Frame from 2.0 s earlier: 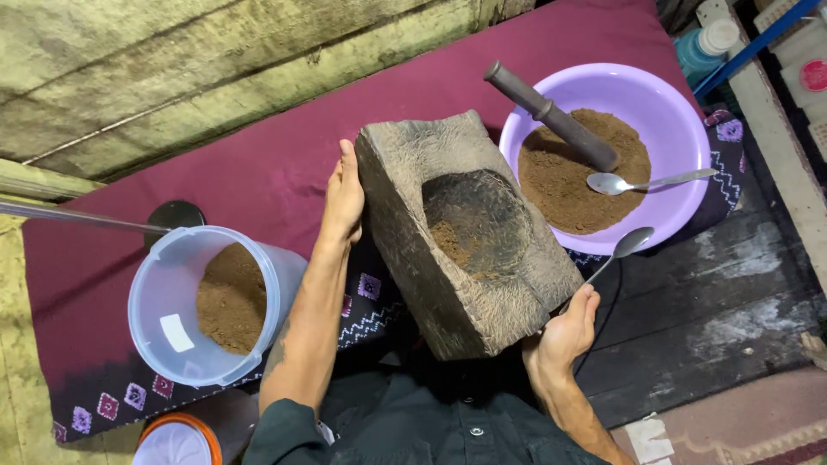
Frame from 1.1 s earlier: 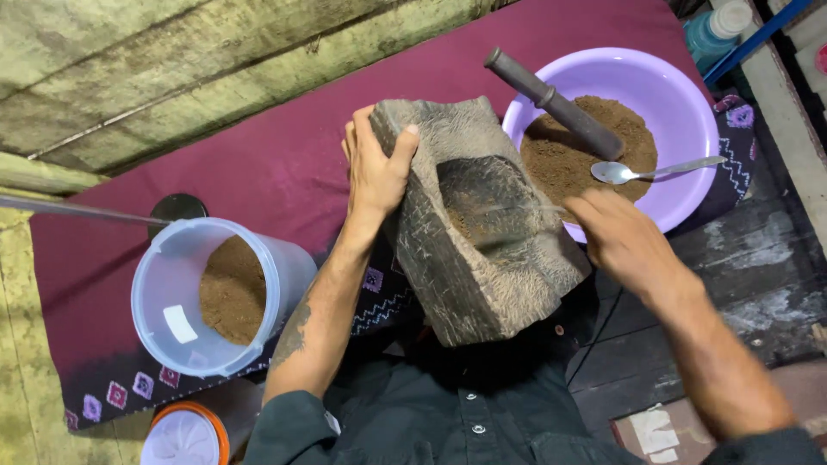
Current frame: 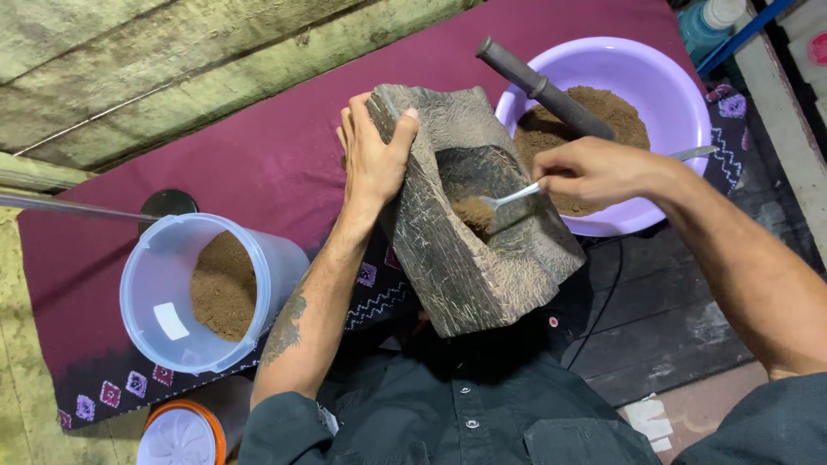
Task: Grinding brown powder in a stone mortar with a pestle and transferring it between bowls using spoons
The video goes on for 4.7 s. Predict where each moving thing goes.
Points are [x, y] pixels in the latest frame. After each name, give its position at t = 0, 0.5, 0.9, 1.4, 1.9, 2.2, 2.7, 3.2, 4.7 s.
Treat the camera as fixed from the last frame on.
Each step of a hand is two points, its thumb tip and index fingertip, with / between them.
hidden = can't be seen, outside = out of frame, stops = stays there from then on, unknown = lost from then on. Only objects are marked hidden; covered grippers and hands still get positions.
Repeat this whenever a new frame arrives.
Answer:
large metal spoon: [507, 199] [624, 156] [603, 140] [552, 173] [498, 208] [529, 185] [591, 121] [486, 202] [497, 224]
left hand: [414, 117]/[379, 100] [410, 115]/[378, 102] [410, 115]/[377, 102] [425, 132]/[394, 86] [451, 183]/[407, 117] [450, 185]/[406, 119] [448, 189]/[406, 121] [474, 209]/[442, 216] [491, 218]/[461, 219]
right hand: [545, 186]/[540, 191] [648, 154]/[640, 165] [648, 156]/[645, 153] [521, 187]/[512, 175] [516, 200]/[519, 199] [562, 171]/[560, 174] [642, 127]/[652, 131] [506, 202]/[511, 194] [511, 207]/[522, 209]

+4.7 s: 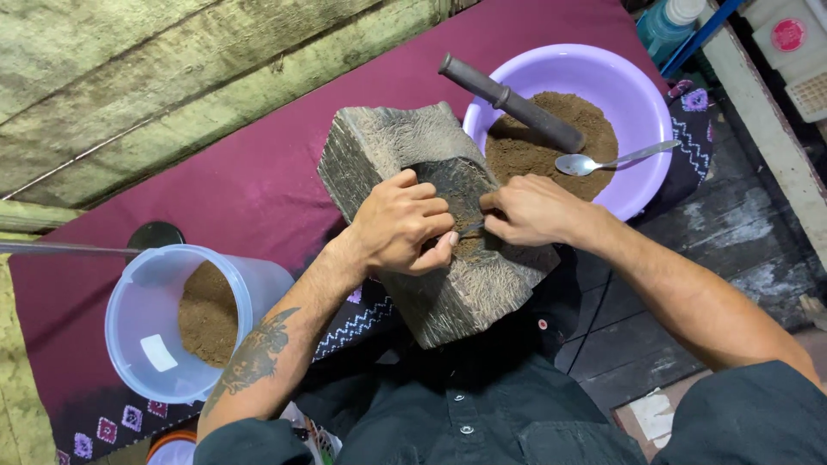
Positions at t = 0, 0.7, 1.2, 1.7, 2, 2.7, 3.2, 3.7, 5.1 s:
large metal spoon: [473, 236] [584, 157] [466, 197] [498, 207] [595, 165] [498, 204] [504, 206] [490, 224] hidden
left hand: [457, 235]/[430, 237] [454, 227]/[425, 235] [457, 234]/[427, 240] [459, 230]/[432, 238] [467, 226]/[437, 233] [448, 169]/[451, 167] [430, 162]/[456, 144] [432, 177]/[454, 152] [464, 256]/[439, 255]
right hand: [484, 220]/[497, 220] [607, 163]/[620, 156] [503, 205]/[499, 188] [536, 195]/[537, 207] [629, 179]/[630, 176] [527, 213]/[532, 208] [537, 219]/[538, 215] [515, 215]/[523, 222] [478, 229]/[488, 226]

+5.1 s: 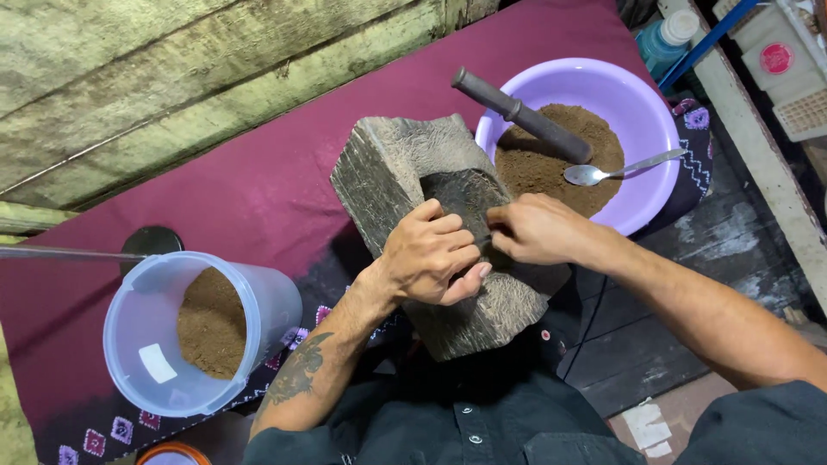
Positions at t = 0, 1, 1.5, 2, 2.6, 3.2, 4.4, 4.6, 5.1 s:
large metal spoon: hidden [553, 184] hidden hidden [477, 238] [617, 130] [538, 197] [619, 144] [618, 193]
left hand: [488, 266]/[459, 265] [492, 262]/[456, 266] [484, 266]/[457, 267] [485, 268]/[459, 267] [468, 271]/[445, 272] [461, 273]/[435, 278] [468, 267]/[440, 274] [462, 271]/[435, 278] [459, 276]/[446, 267]
right hand: [490, 238]/[499, 235] [591, 197]/[588, 195] [507, 222]/[495, 221] [515, 218]/[512, 220] [482, 221]/[498, 234] [648, 145]/[652, 145] [577, 191]/[575, 207] [659, 162]/[662, 164] [618, 234]/[601, 242]

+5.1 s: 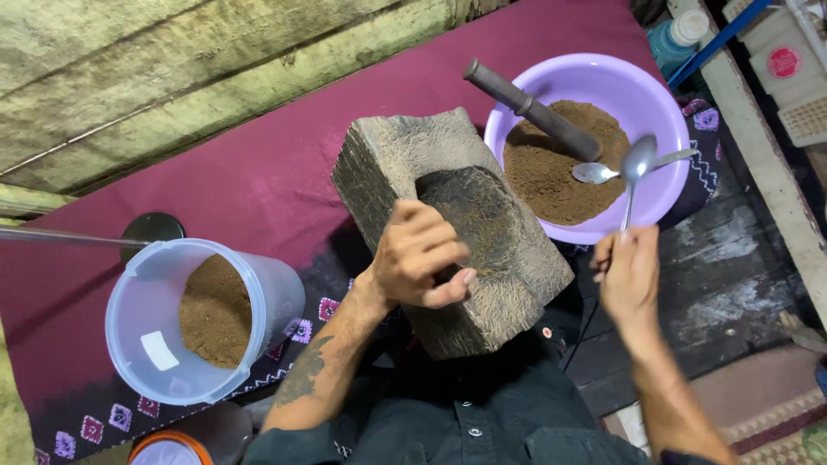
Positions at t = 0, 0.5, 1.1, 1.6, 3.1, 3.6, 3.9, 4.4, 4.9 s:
rectangular stone mortar: [452, 230] [455, 233] [447, 242] [446, 258] [403, 243] [387, 250] stops
large metal spoon: [631, 194] [606, 238] [610, 243] [605, 130] [448, 95] [421, 230] [405, 245] [398, 251] [410, 236]
translucent plastic tub of brown powder: [198, 320] [198, 320] [198, 320] [198, 320] [198, 320] [198, 320] [198, 320] [197, 318] [150, 303]
left hand: [474, 271]/[460, 262] [410, 173]/[369, 132] [308, 160]/[335, 201] [264, 305]/[291, 256] [290, 381]/[288, 310] [303, 372]/[287, 337] [268, 421]/[286, 400] [185, 380]/[188, 389] [127, 378]/[118, 398]
right hand: [629, 234]/[612, 242] [584, 268]/[569, 264] [584, 273]/[566, 279] [586, 190]/[577, 203] [463, 124]/[469, 142] [459, 242]/[471, 235] [426, 243]/[430, 237] [429, 242]/[433, 242] [442, 231]/[456, 229]

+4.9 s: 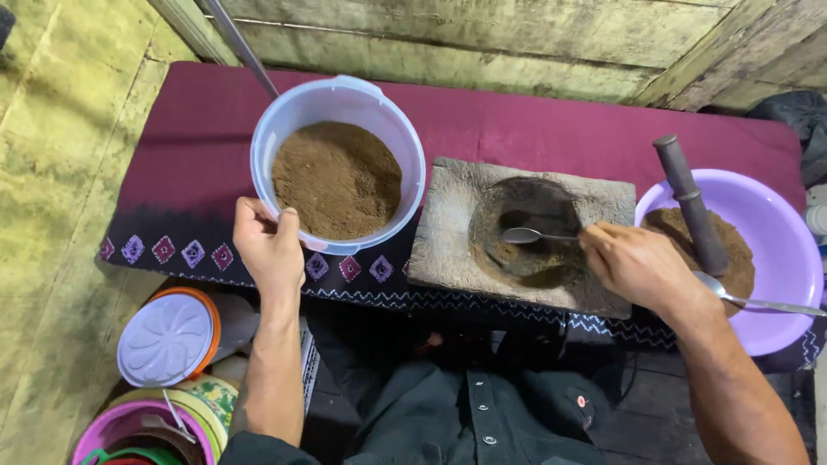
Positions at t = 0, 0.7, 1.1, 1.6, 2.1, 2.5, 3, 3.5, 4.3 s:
large metal spoon: [552, 236] [519, 181] [455, 189] [492, 184] [583, 226] [576, 205] [443, 166] [452, 195] [532, 194]
translucent plastic tub of brown powder: [337, 165] [406, 145] [406, 155] [405, 147] [373, 153] [365, 165] [371, 172] [415, 168] [406, 164]
left hand: [286, 211]/[275, 221] [341, 187]/[320, 201] [369, 195]/[346, 208] [332, 177]/[315, 190] [299, 188]/[284, 199] [294, 200]/[281, 212] [301, 194]/[284, 207] [360, 182]/[333, 196] [353, 177]/[324, 192]
right hand: [586, 246]/[598, 251] [558, 196]/[569, 203] [481, 188]/[483, 196] [540, 188]/[534, 201] [623, 227]/[620, 249] [612, 220]/[619, 232] [470, 177]/[484, 188] [473, 198]/[487, 206] [584, 187]/[578, 213]

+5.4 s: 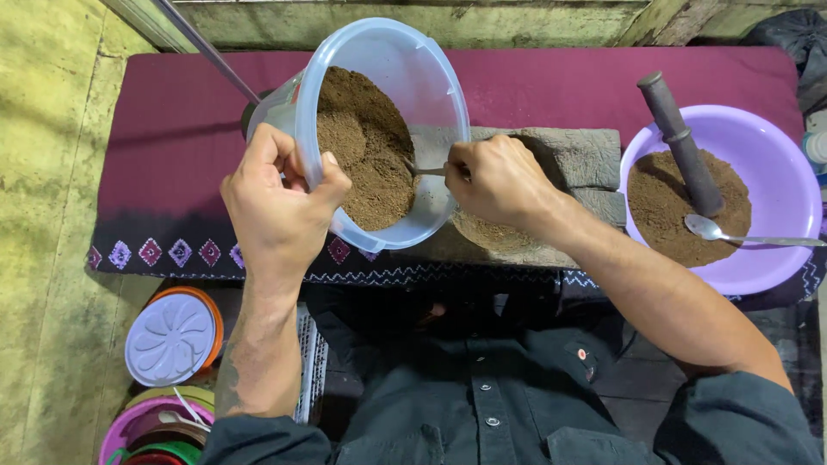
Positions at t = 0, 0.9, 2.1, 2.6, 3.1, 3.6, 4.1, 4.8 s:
large metal spoon: [426, 172] [464, 159] [425, 165] [426, 179] [430, 174] [515, 150] [555, 163] [422, 181]
left hand: [333, 160]/[300, 178] [314, 155]/[281, 178] [335, 157]/[299, 179] [328, 148]/[292, 172] [303, 162]/[275, 186] [291, 160]/[268, 181] [303, 158]/[277, 177] [345, 149]/[301, 173]
right hand: [456, 168]/[467, 183] [498, 149]/[498, 167] [449, 164]/[463, 178] [448, 169]/[450, 190] [453, 163]/[457, 186] [562, 136]/[564, 166] [596, 183]/[606, 206] [442, 169]/[444, 191]

